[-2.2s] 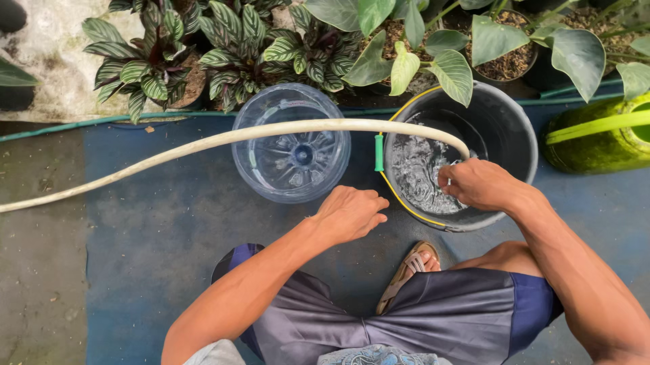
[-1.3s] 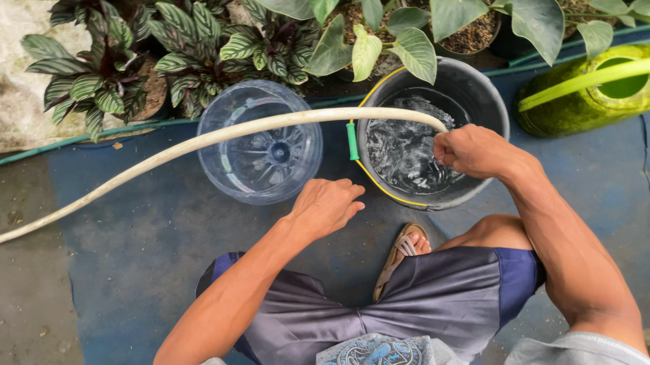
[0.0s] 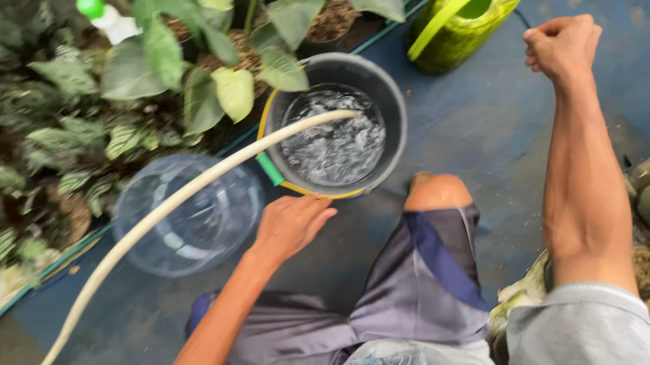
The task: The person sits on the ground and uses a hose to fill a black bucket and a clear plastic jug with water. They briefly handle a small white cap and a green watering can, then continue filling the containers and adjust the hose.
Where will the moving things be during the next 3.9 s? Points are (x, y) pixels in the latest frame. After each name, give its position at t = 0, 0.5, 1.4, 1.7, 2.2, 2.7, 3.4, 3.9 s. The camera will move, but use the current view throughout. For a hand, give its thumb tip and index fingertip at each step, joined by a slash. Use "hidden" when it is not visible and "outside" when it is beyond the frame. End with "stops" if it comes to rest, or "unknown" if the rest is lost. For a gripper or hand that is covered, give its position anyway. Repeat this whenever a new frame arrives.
white perforated sprinkler cap: hidden hidden hidden hidden outside outside outside (406, 97)
left hand: (330, 215)/(325, 202) (314, 179)/(306, 151) (301, 190)/(288, 164) (303, 189)/(292, 166) (306, 183)/(293, 161) (308, 178)/(295, 156) (336, 161)/(325, 141) (344, 167)/(342, 175)
right hand: (527, 39)/(527, 45) outside outside outside outside outside outside (412, 76)/(390, 82)

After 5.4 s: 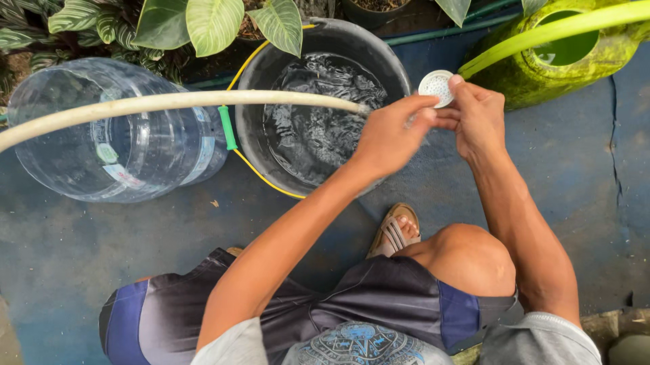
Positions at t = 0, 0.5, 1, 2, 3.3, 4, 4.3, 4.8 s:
cream garden hose: (178, 100) (178, 100) (178, 100) (178, 100) (178, 100) (148, 111) (159, 103) (143, 102)
white perforated sprinkler cap: (437, 88) (427, 90) (425, 89) hidden (429, 94) (440, 70) (412, 96) (475, 31)
left hand: (423, 119)/(427, 105) (436, 113)/(440, 86) (430, 116)/(431, 100) (345, 44)/(425, 22) (443, 93)/(435, 74) (356, 104)/(347, 84) (330, 99)/(335, 92) (400, 105)/(435, 73)
right hand: (456, 80)/(438, 91) (445, 89)/(431, 91) (445, 97)/(431, 91) (389, 140)/(389, 109) (462, 64)/(424, 89) (468, 45)/(433, 66) (412, 90)/(409, 94) (490, 19)/(482, 25)

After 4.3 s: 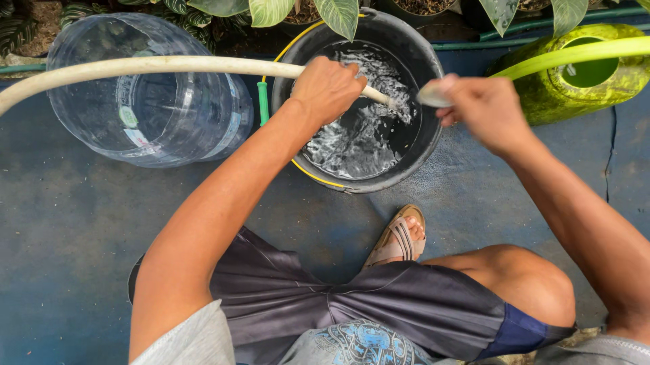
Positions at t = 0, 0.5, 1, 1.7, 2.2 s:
white perforated sprinkler cap: (435, 96) (502, 42) (451, 75) (386, 118) (397, 104)
left hand: (349, 91)/(353, 85) (417, 106)/(457, 78) (361, 170)/(369, 160) (380, 133)/(374, 105) (394, 108)/(395, 73)
right hand: (438, 90)/(430, 95) (520, 32)/(509, 37) (398, 129)/(403, 121) (394, 96)/(383, 115) (410, 88)/(399, 100)

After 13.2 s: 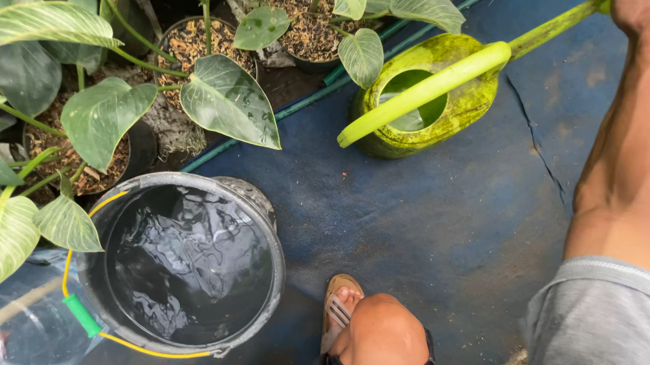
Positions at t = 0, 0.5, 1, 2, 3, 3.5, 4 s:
right hand: outside outside (171, 212)/(130, 196) outside outside outside outside

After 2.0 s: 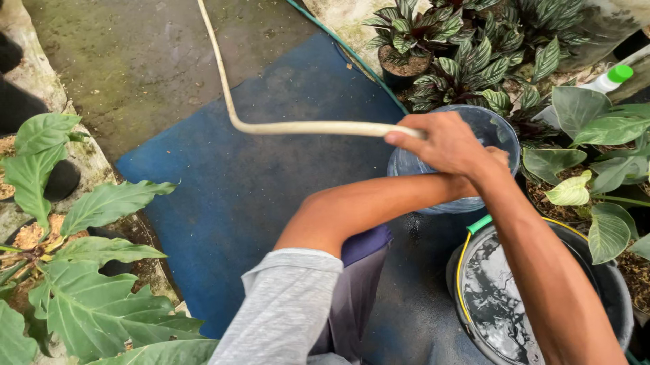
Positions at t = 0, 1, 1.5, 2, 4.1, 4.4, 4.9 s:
cream garden hose: (305, 128) (395, 24) (470, 38) (509, 102) (503, 126) stops
left hand: (466, 176)/(466, 170) outside (351, 23)/(327, 0) (404, 110)/(397, 83) (417, 105)/(402, 80) (445, 113)/(450, 88) (515, 223)/(534, 211)
right hand: (390, 136)/(398, 131) (463, 96)/(458, 112) (493, 76)/(483, 91) (502, 88)/(525, 60) unknown

